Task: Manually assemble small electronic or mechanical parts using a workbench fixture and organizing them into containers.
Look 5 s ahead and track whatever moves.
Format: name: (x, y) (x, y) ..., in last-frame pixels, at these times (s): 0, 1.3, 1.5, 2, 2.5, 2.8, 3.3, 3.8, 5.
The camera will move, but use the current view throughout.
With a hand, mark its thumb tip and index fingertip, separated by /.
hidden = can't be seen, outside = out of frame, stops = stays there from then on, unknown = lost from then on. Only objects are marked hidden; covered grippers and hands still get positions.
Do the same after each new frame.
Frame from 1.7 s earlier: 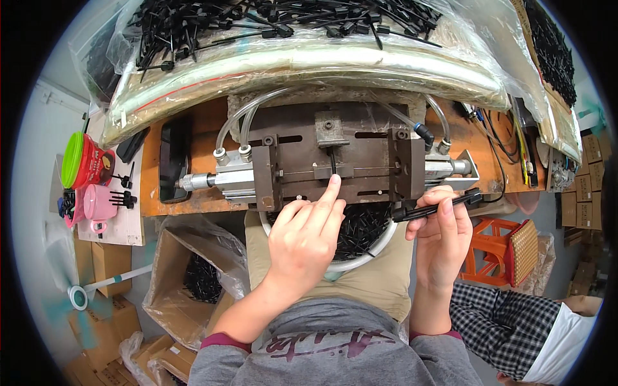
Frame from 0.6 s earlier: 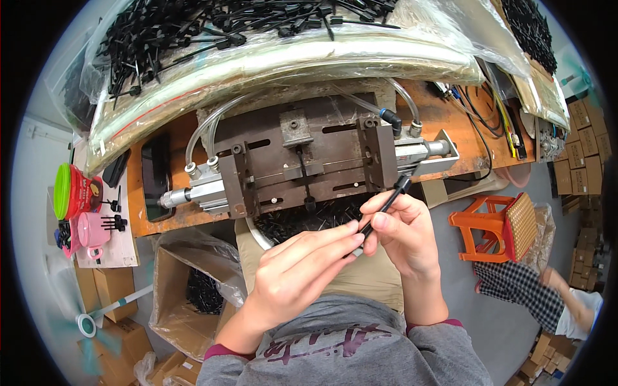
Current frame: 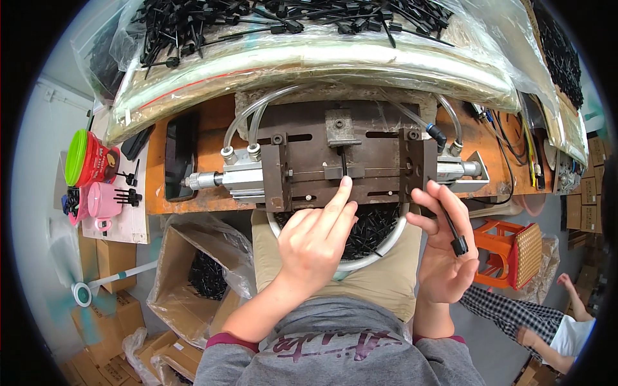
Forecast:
black plastic stem with knob: (448, 220) (344, 163) (344, 162) (339, 179) hidden hidden hidden hidden hidden
left hand: (350, 222)/(349, 208) (350, 281)/(348, 260) (353, 281)/(352, 262) (339, 273)/(336, 271) (338, 292)/(329, 295) (349, 310)/(352, 300) (356, 317)/(359, 308) (358, 313)/(361, 305) (364, 314)/(364, 303)
right hand: (482, 259)/(441, 186) (347, 219)/(351, 208) (354, 221)/(353, 209) (403, 89)/(408, 71) (403, 15)/(384, 4) (542, 338)/(529, 314) (556, 350)/(569, 342) (549, 365)/(546, 374) (563, 314)/(533, 368)

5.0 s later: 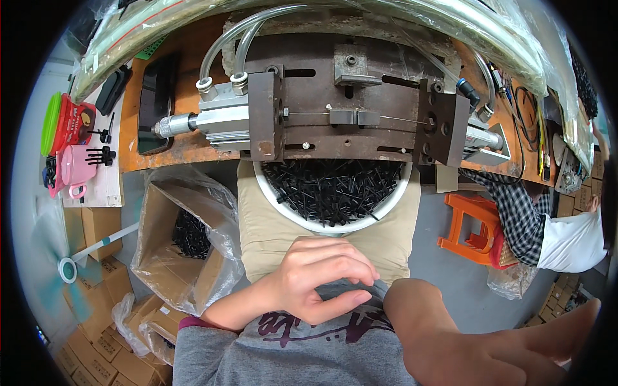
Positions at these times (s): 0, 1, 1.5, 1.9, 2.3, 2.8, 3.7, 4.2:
left hand: (365, 293)/(367, 281) (356, 286)/(355, 268) (361, 286)/(354, 267) unknown
right hand: (568, 322)/(533, 372) (479, 221)/(467, 92) (461, 220)/(459, 92) (455, 219)/(463, 91) (454, 220)/(459, 88) (454, 220)/(465, 96) unknown

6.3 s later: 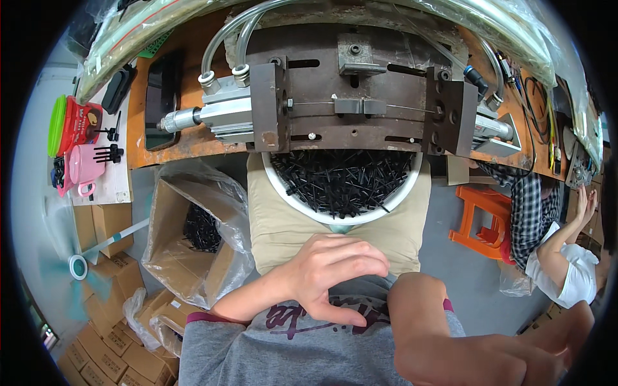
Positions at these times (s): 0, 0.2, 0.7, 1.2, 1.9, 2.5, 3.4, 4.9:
left hand: (365, 324)/(381, 272) (367, 320)/(383, 273) (365, 329)/(383, 275) (365, 324)/(382, 272) (370, 321)/(386, 275) (371, 316)/(384, 276) (376, 308)/(384, 275) (214, 365)/(211, 341)

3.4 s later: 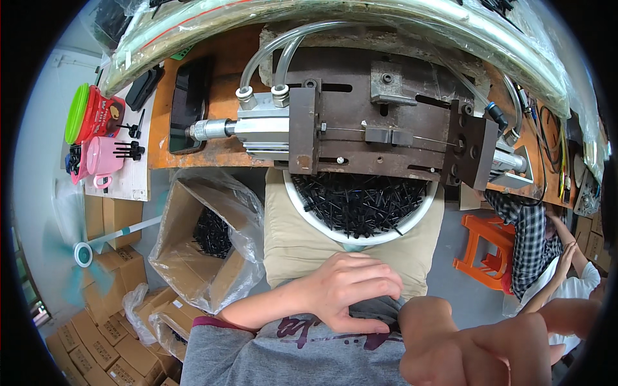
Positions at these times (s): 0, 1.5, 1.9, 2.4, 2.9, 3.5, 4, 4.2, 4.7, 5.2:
left hand: (384, 328)/(395, 296) (240, 373)/(237, 350) unknown

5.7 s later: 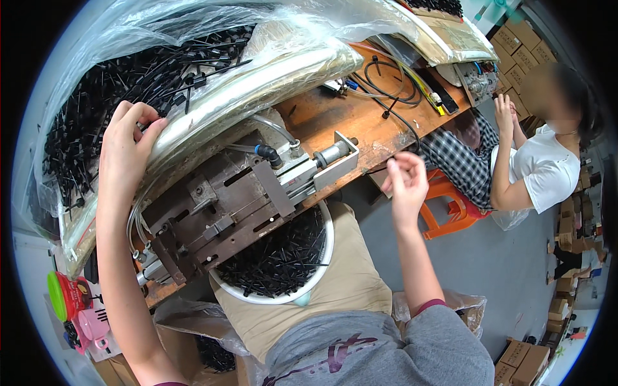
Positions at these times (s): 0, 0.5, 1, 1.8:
left hand: (159, 123)/(149, 122) (160, 122)/(153, 118) (156, 123)/(151, 107) (153, 124)/(153, 116)
right hand: (391, 162)/(398, 156) (392, 105)/(389, 108) (396, 89)/(392, 95) (389, 156)/(395, 140)

